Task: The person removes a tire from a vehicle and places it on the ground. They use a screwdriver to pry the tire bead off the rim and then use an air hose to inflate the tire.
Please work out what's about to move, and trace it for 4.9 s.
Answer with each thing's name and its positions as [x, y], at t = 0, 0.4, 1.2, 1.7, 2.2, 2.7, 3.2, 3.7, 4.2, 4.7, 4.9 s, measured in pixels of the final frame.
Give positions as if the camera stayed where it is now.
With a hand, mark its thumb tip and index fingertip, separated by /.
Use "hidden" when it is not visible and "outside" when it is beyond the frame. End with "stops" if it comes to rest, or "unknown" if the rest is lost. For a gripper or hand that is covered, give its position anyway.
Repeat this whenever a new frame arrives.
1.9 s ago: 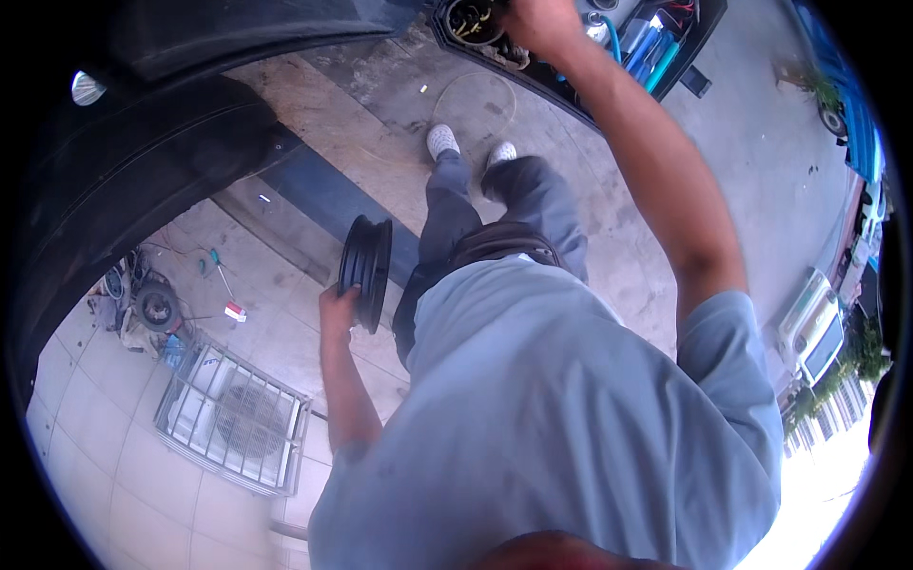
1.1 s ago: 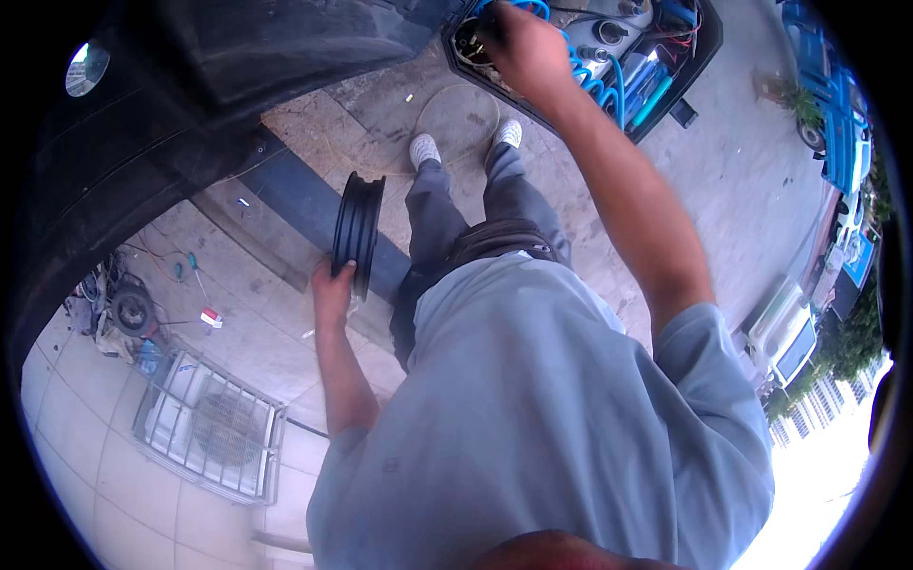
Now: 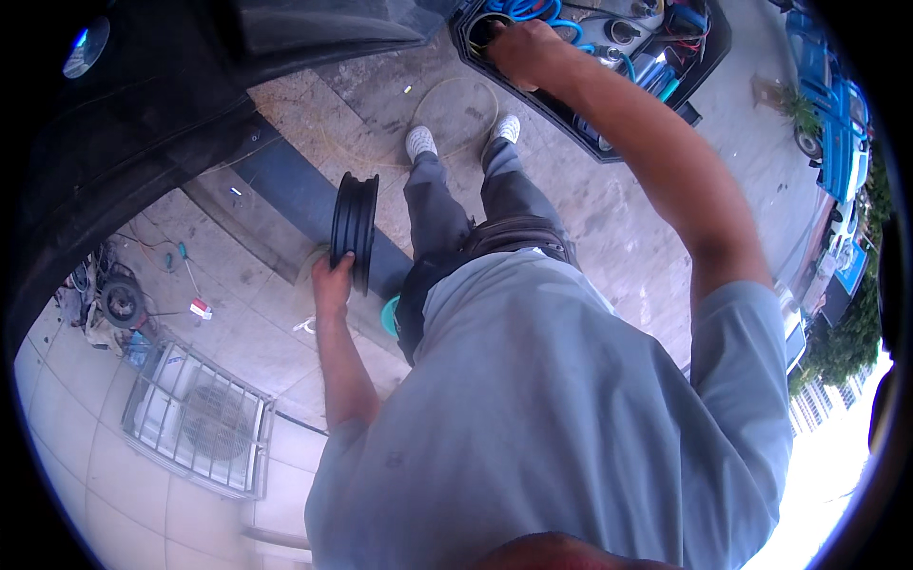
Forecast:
black wheel rim: [354, 231] [349, 234] [350, 234] [357, 231] [357, 228] [353, 226] [354, 230] [364, 260] [426, 361] [382, 384] [368, 334]
small tire valve stem: hidden hidden hidden hidden hidden hidden hidden [409, 292] [429, 361] [384, 414] [430, 330]
left hand: [349, 252]/[348, 248] [346, 258]/[344, 253] [345, 260]/[340, 251] [349, 257]/[346, 249] [351, 254]/[347, 248] [346, 250]/[345, 244] [349, 253]/[346, 251] [351, 303]/[340, 271] [410, 362]/[397, 320] [371, 400]/[353, 363] [354, 361]/[343, 339]
right hand: [526, 71]/[509, 57] [529, 62]/[505, 54] [540, 50]/[522, 37] [518, 74]/[506, 65] [502, 62]/[490, 50] [504, 61]/[485, 37] [503, 66]/[481, 33] [429, 303]/[402, 281] [438, 354]/[421, 349] [392, 411]/[358, 412] [430, 335]/[403, 316]

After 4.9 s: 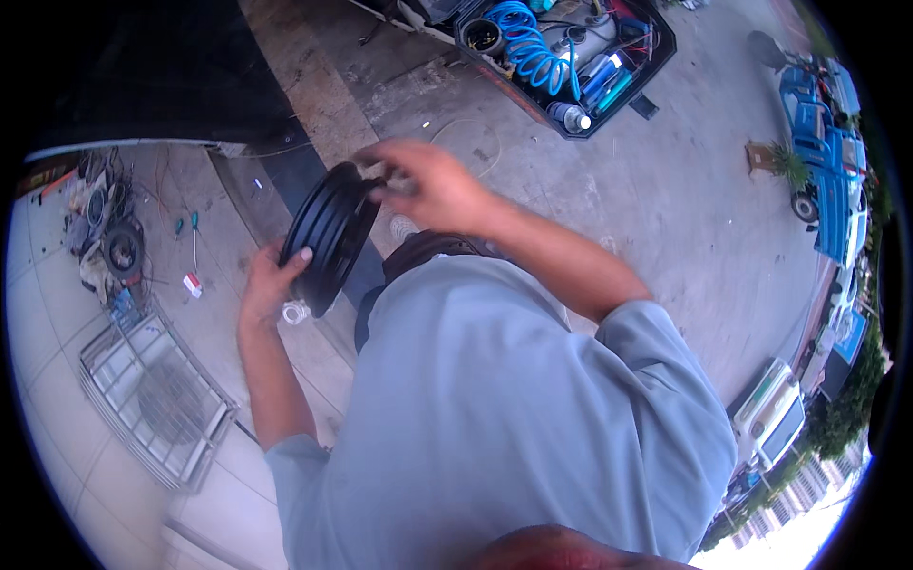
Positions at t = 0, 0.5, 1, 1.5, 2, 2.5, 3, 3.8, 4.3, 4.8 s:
black wheel rim: [331, 237] [326, 233] [337, 212] [337, 197] [267, 190] [175, 304] [139, 326] [200, 260] [214, 249] [211, 251]
blue coiled air hose: [535, 54] [535, 54] [562, 37] [555, 25] [555, 25] hidden hidden hidden hidden hidden
small tire valve stem: [379, 185] hidden hidden hidden [274, 205] [189, 298] [141, 309] hidden hidden hidden
left hand: [309, 251]/[307, 241] [317, 257]/[314, 251] [326, 239]/[323, 235] [319, 222]/[320, 224] [292, 232]/[282, 213] [193, 334]/[183, 318] [131, 346]/[143, 345] [195, 262]/[200, 263] [209, 254]/[215, 256] [206, 254]/[212, 256]
right hand: [380, 198]/[360, 157] [535, 20]/outside [597, 24]/[578, 0] [602, 13]/outside [287, 205]/[268, 215] [198, 306]/[186, 317] [145, 321]/[142, 322] [203, 251]/[207, 253] [215, 245]/[219, 245] [212, 245]/[217, 245]

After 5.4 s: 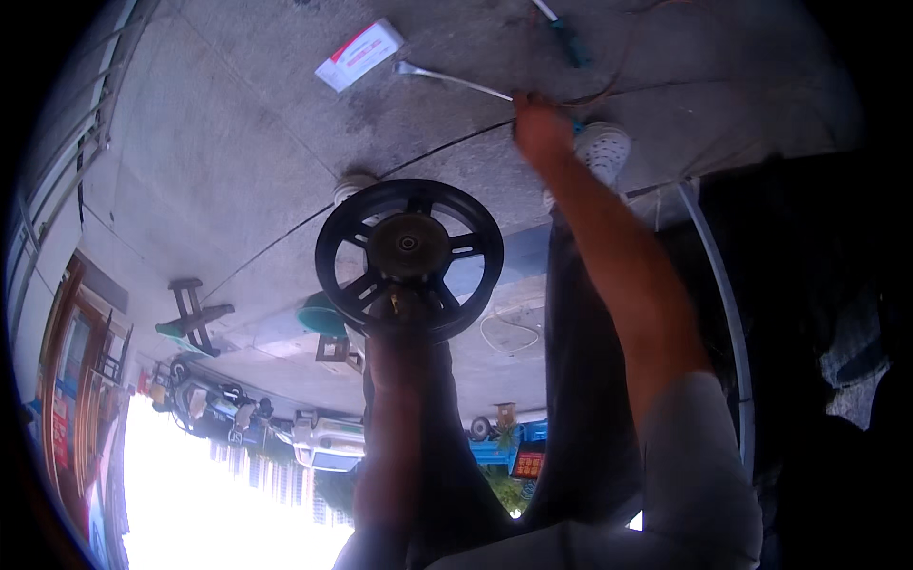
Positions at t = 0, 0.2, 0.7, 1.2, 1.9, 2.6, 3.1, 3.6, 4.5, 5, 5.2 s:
black wheel rim: [409, 256] [391, 254] [394, 249] [440, 182] hidden hidden hidden hidden hidden hidden hidden
long tire lever with teal handle: [485, 90] [480, 85] outside [660, 98] [761, 5] hidden hidden hidden hidden hidden hidden
steel tire lever with teal handle: [559, 28] [559, 28] outside [659, 80] outside hidden hidden hidden hidden hidden hidden
left hand: [365, 304]/[401, 271] [339, 302]/[370, 272] [347, 294]/[382, 268] [347, 310]/[377, 219] unknown
right hand: [524, 113]/[521, 100] [527, 105]/[521, 93] [545, 15]/[555, 5] [657, 163]/[657, 154] [768, 46]/[763, 30] unknown

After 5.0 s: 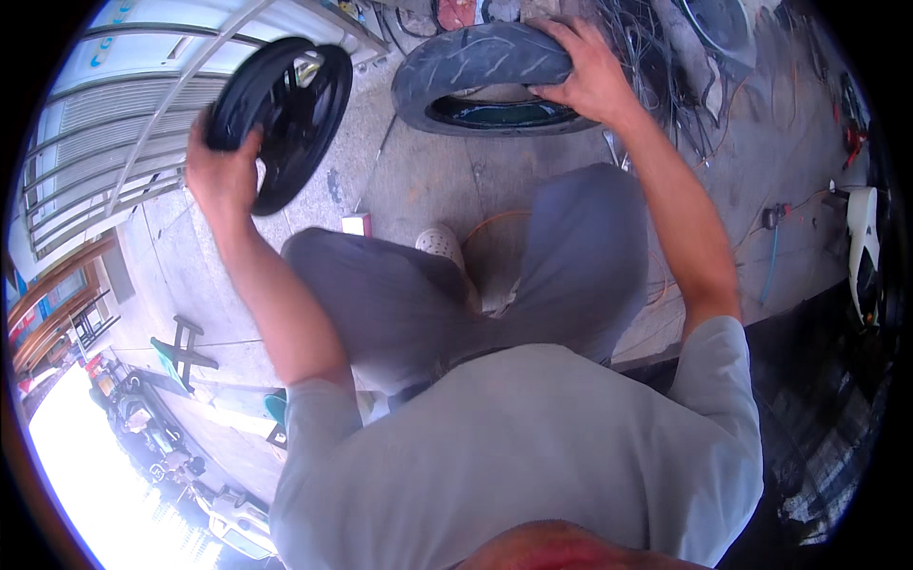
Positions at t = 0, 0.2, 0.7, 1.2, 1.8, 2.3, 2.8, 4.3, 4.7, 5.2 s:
black wheel rim: [281, 123] [328, 70] [490, 77] [500, 83] [520, 109] [519, 101] [514, 125] [520, 129] [527, 127] [539, 140]
black rubber tire: [496, 81] [482, 120] [498, 183] [523, 179] stops
long tire lever with teal handle: [632, 150] [632, 150] [632, 150] hidden hidden hidden hidden [781, 158] [677, 133] [598, 60]
left hand: [254, 127]/[212, 110] [305, 54]/[258, 29] [471, 63]/[453, 15] [479, 76]/[475, 20] [499, 125]/[492, 75] [510, 111]/[489, 84] [525, 105]/[490, 101] [533, 107]/[501, 107] [544, 111]/[505, 114] [554, 132]/[522, 128]
right hand: [539, 81]/[536, 19] [541, 130]/[528, 64] [544, 225]/[523, 154] [563, 125]/[586, 45] [560, 123]/[538, 66] [551, 114]/[535, 65] [542, 128]/[536, 84] unknown

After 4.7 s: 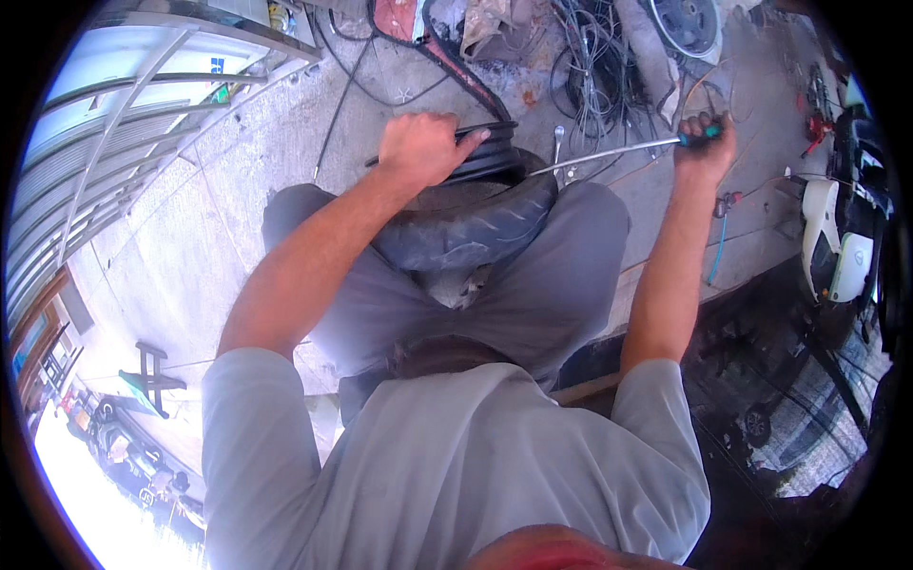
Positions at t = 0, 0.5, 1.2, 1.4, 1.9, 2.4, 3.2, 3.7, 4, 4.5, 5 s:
black wheel rim: [468, 154] [481, 165] [471, 174] [471, 181] [470, 183] [425, 196] [485, 173] [488, 174] [478, 185] [480, 177] [479, 177]
long tire lever with teal handle: [628, 150] [544, 108] [707, 226] [637, 263] [579, 331] [358, 117] [544, 191] [699, 293] [624, 280] [588, 276] [577, 161]
left hand: [487, 138]/[445, 138] [497, 157]/[463, 151] [497, 159]/[465, 153] [498, 154]/[464, 165] [493, 154]/[459, 166] [472, 139]/[460, 144] [478, 146]/[463, 156] [502, 140]/[474, 142] [497, 145]/[464, 149] [481, 133]/[451, 148] [477, 140]/[455, 151]
right hand: [725, 113]/[714, 118] [508, 7]/[515, 11] [845, 299]/[837, 259] [792, 311]/[775, 278] [600, 389]/[616, 310] [276, 178]/[303, 148] [648, 149]/[640, 156] [784, 394]/[779, 367] [711, 397]/[712, 353] [657, 427]/[659, 381] [594, 58]/[584, 73]

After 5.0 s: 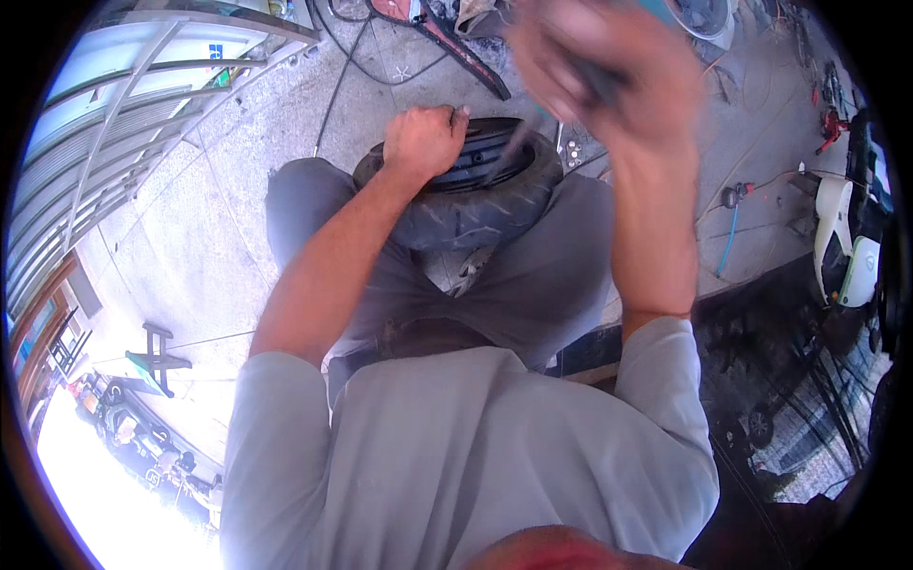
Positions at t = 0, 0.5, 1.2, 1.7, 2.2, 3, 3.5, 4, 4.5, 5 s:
black wheel rim: [471, 154] [464, 156] hidden hidden [435, 132] [477, 151] [481, 149] [486, 148] [498, 142] hidden
black rubber tire: [464, 202] [464, 202] [470, 227] [435, 182] [456, 180] [482, 195] [482, 195] [482, 195] [491, 191] [448, 210]
long tire lever with teal handle: [535, 121] [464, 85] [286, 19] outside [475, 105] [658, 244] [655, 223] [658, 208] [475, 62] [222, 121]
left hand: [468, 116]/[446, 128] [463, 119]/[442, 131] [445, 198]/[421, 157] [433, 209]/[433, 145] [449, 229]/[489, 174] [534, 156]/[507, 143] [534, 153]/[503, 137] [536, 155]/[506, 139] [504, 151]/[482, 118] [504, 174]/[497, 120]
right hand: [542, 6]/[541, 28] outside [279, 43]/[299, 32] [277, 13]/[296, 2] outside [801, 314]/[786, 301] [795, 282]/[777, 269] [770, 229]/[756, 227] outside [140, 231]/[164, 171]

